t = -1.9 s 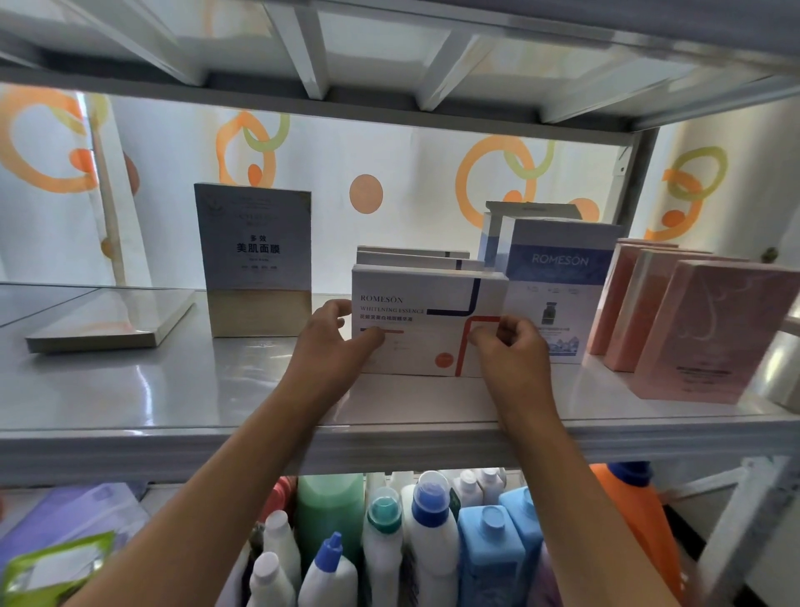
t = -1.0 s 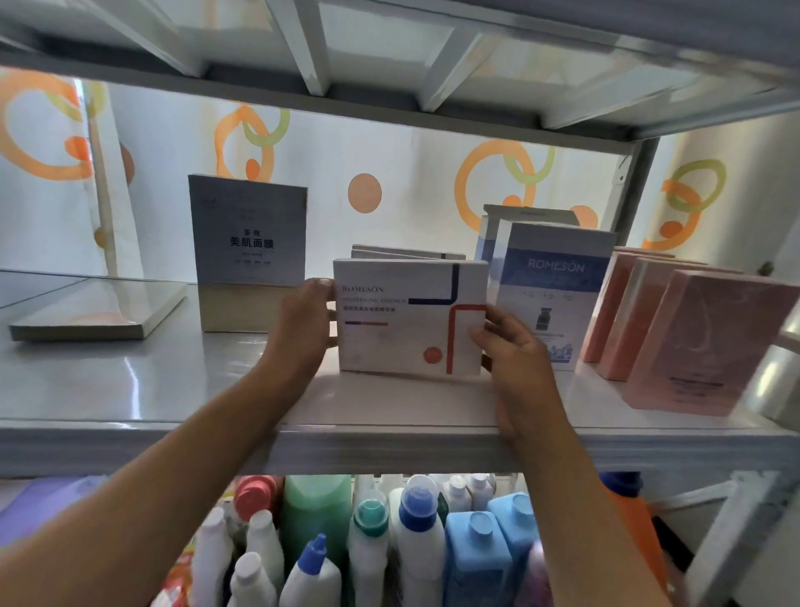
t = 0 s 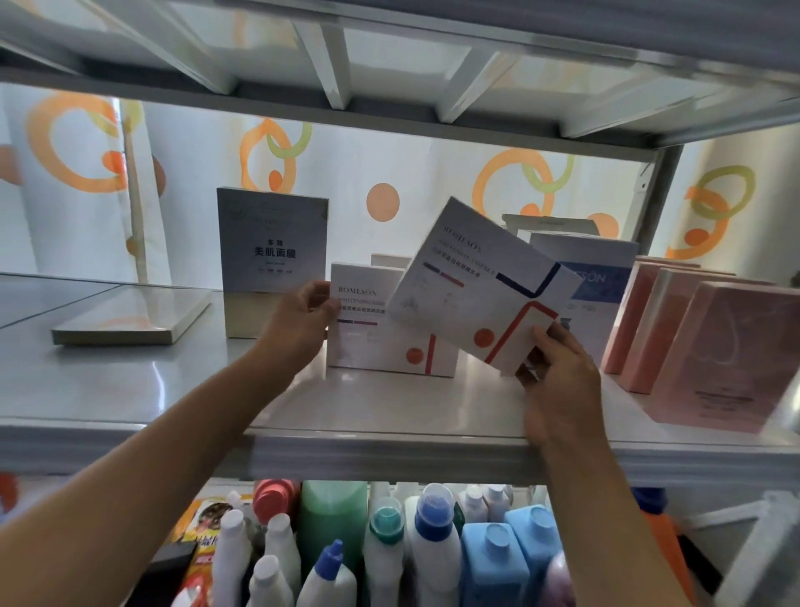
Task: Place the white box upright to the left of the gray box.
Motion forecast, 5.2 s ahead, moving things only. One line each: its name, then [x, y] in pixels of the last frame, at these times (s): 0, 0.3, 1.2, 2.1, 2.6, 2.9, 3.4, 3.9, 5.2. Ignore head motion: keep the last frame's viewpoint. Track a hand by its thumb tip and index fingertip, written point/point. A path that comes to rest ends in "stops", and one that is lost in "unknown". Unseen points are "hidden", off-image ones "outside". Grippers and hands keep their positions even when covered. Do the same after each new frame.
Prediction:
white ROMESON box with red and blue lines: [484, 285] [519, 256] [414, 277] [414, 267] [392, 268] hidden hidden hidden hidden
white ROMESON box with red and blue lines: [391, 322] [348, 337] [404, 335] [399, 312] [391, 313] [403, 320] [414, 320] [429, 323] [427, 322]
white ROMESON box with red and blue lines: [391, 260] [391, 260] [391, 260] [391, 260] [377, 259] [368, 262] [383, 262] [407, 266] [397, 262]
left hand: [336, 299]/[345, 292] [288, 305]/[304, 297] [358, 321]/[359, 301] [368, 319]/[365, 295] [369, 314]/[363, 294] [374, 316]/[367, 292] [415, 333]/[374, 283] [413, 324]/[396, 287] [409, 316]/[378, 278]
right hand: [541, 325]/[539, 308] [547, 320]/[545, 304] [482, 341]/[468, 331] [419, 240]/[414, 235] [391, 258]/[395, 269] [398, 256]/[392, 269] [409, 242]/[446, 273] [433, 240]/[450, 273] [427, 244]/[448, 270]

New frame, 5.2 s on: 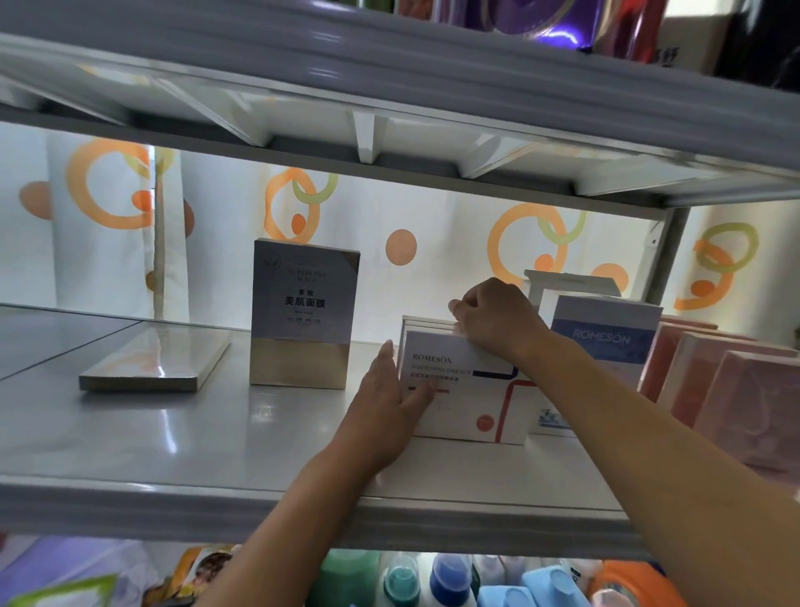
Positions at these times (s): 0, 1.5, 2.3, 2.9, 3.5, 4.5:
white ROMESON box with red and blue lines: [429, 320] [429, 320] [433, 322] [424, 321] [443, 323] [466, 324]
left hand: [440, 375]/[406, 333] [421, 368]/[412, 348] [423, 367]/[423, 363] [422, 365]/[413, 346] [425, 365]/[417, 357] [417, 367]/[423, 345]
right hand: [455, 301]/[478, 329] [463, 294]/[456, 307] [481, 302]/[468, 304] [455, 302]/[445, 301] [501, 314]/[485, 314] [520, 405]/[518, 384]

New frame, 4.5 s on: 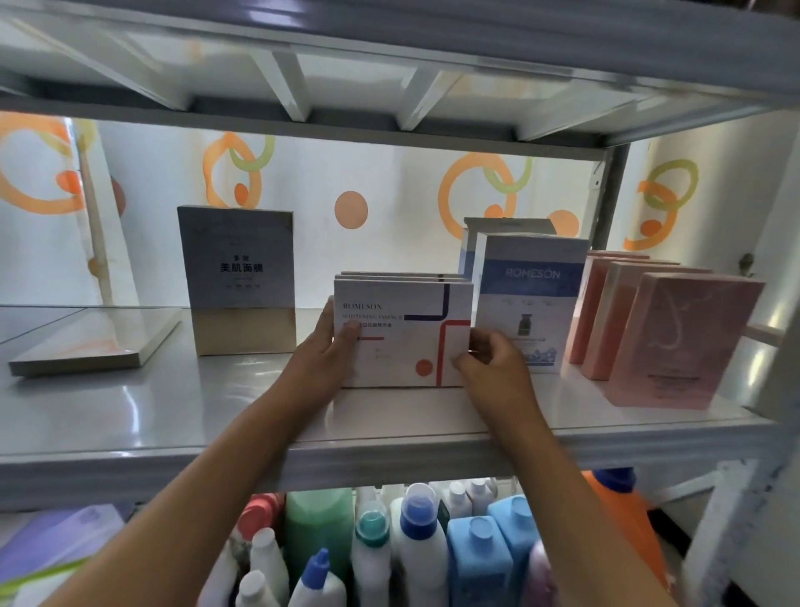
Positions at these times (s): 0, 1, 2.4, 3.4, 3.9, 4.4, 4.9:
white ROMESON box with red and blue lines: [402, 278] [405, 278] [337, 316] [381, 340] [371, 342] [382, 344] [394, 341]
white ROMESON box with red and blue lines: [401, 334] [403, 336] [415, 339] [427, 215] [394, 263] [369, 274] [389, 279]
white ROMESON box with red and blue lines: [402, 273] [403, 273] [401, 277] [378, 279] [365, 283] [377, 283] [389, 282]
left hand: [354, 318]/[361, 297] [357, 325]/[361, 311] [328, 312]/[351, 308] [329, 331]/[335, 316] [335, 327]/[324, 312] [343, 328]/[337, 313] [360, 331]/[358, 314]
right hand: [457, 345]/[456, 326] [466, 343]/[467, 326] [472, 335]/[472, 322] [489, 206]/[483, 177] [448, 271]/[452, 239] [469, 298]/[431, 311] [436, 329]/[433, 315]

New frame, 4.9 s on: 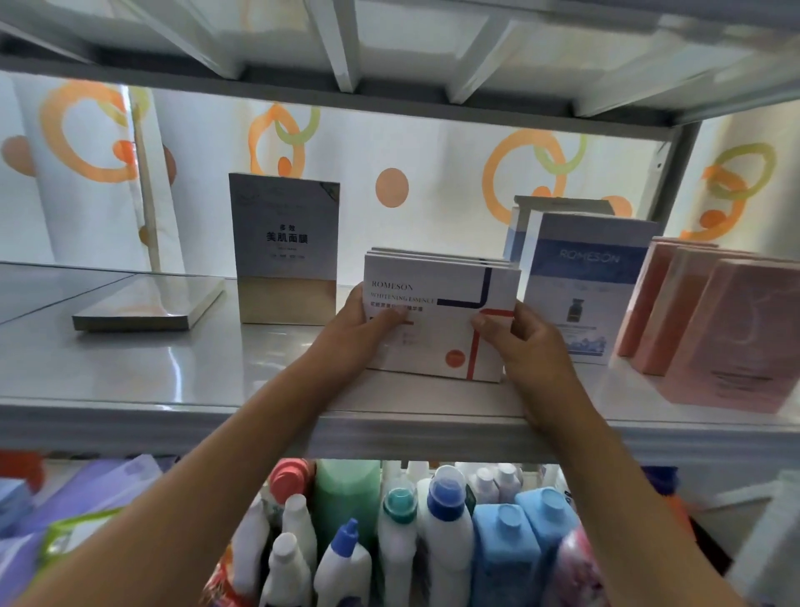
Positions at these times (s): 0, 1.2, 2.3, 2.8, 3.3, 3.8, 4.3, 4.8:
left hand: [406, 306]/[402, 290] [389, 299]/[390, 288] [393, 298]/[401, 287] [383, 306]/[398, 290] [382, 305]/[390, 276] [391, 297]/[383, 275] [394, 298]/[383, 272] [400, 296]/[393, 284]
right hand: [484, 308]/[480, 294] [499, 308]/[493, 298] [508, 307]/[495, 302] [508, 304]/[499, 295] [509, 306]/[500, 297] [506, 307]/[501, 295] [508, 309]/[504, 297] [507, 303]/[497, 301]

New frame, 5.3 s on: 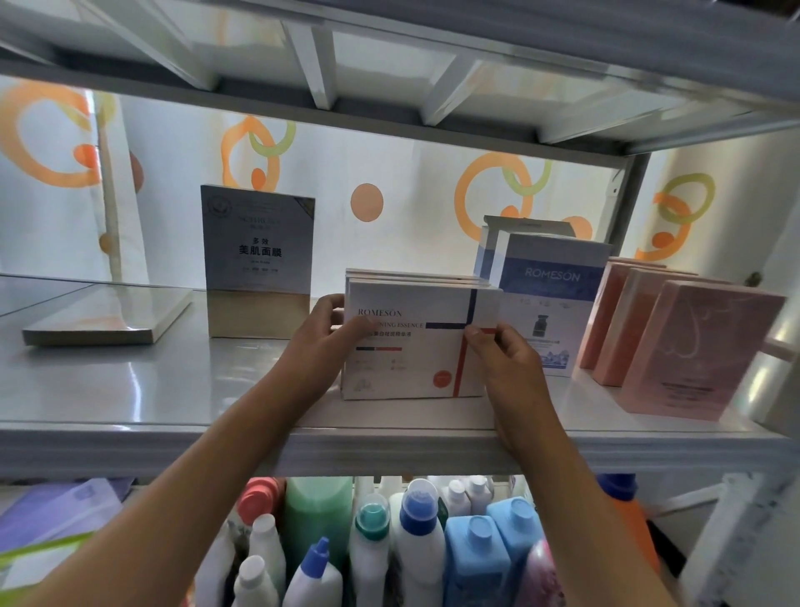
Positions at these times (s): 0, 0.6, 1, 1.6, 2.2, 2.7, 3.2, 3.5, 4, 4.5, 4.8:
white ROMESON box with red and blue lines: [421, 339] [424, 347] [425, 349] [434, 343] [473, 352] [480, 342] [392, 274] [398, 275] [410, 278] stops
white ROMESON box with red and blue lines: [415, 273] [368, 275] [320, 320] [272, 269] [366, 351] [390, 351] [388, 333] [349, 329] [410, 273] stops
white ROMESON box with red and blue lines: [418, 278] [408, 279] [418, 281] [415, 280] [412, 279] [462, 283] [594, 236] [439, 317] [408, 342] stops
left hand: [374, 315]/[367, 302] [334, 294]/[363, 311] [289, 300]/[297, 296] [186, 239]/[203, 238] [294, 312]/[310, 312] [358, 346]/[351, 318] [354, 325]/[352, 307] [339, 303]/[357, 295] [399, 317]/[376, 301] [376, 303]/[362, 298] [373, 303]/[365, 303]
right hand: [478, 319]/[467, 325] [455, 336]/[464, 325] [452, 345]/[457, 329] [456, 337]/[468, 318] [477, 335]/[465, 324] [507, 305]/[483, 298] [682, 229]/[645, 236] [510, 288]/[487, 306] [454, 312]/[462, 309] [446, 325]/[458, 317] [445, 327]/[461, 318]

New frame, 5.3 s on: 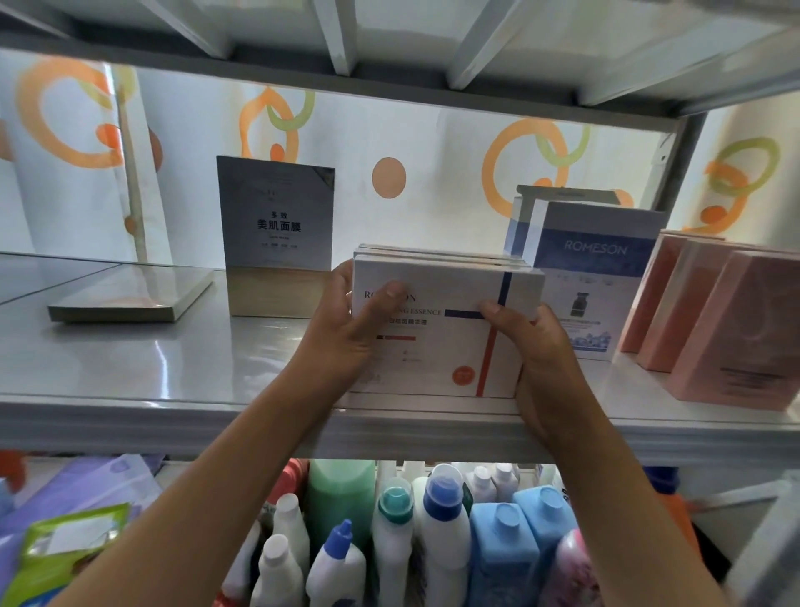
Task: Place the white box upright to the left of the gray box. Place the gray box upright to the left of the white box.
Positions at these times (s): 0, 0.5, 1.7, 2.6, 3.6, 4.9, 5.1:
white ROMESON box with red and blue lines: [444, 255] [449, 260] [420, 242] [236, 232] [239, 235] [258, 243] [258, 243]
white ROMESON box with red and blue lines: [441, 249] [443, 252] [418, 237] [235, 226] [238, 229] [257, 237] [257, 237]
white ROMESON box with red and blue lines: [442, 328] [444, 332] [421, 301] [251, 297] [252, 299] [263, 307] [263, 307]
gray and gold face mask box: [278, 238] [278, 238] [278, 238] [278, 238] [278, 238] [296, 232] [294, 231]
slim glossy gold-edged box: [134, 293] [134, 293] [134, 293] [134, 293] [134, 293] [135, 278] [112, 235]
left hand: [402, 284]/[388, 273] [395, 274]/[373, 263] [387, 309]/[377, 274] [203, 294]/[178, 273] [182, 288]/[149, 259] [104, 280]/[76, 281] [58, 236]/[52, 236]
right hand: [485, 305]/[490, 289] [496, 302]/[500, 285] [440, 320]/[459, 282] [250, 335]/[291, 272] [269, 308]/[302, 280] [316, 194]/[350, 168] [302, 206]/[313, 186]

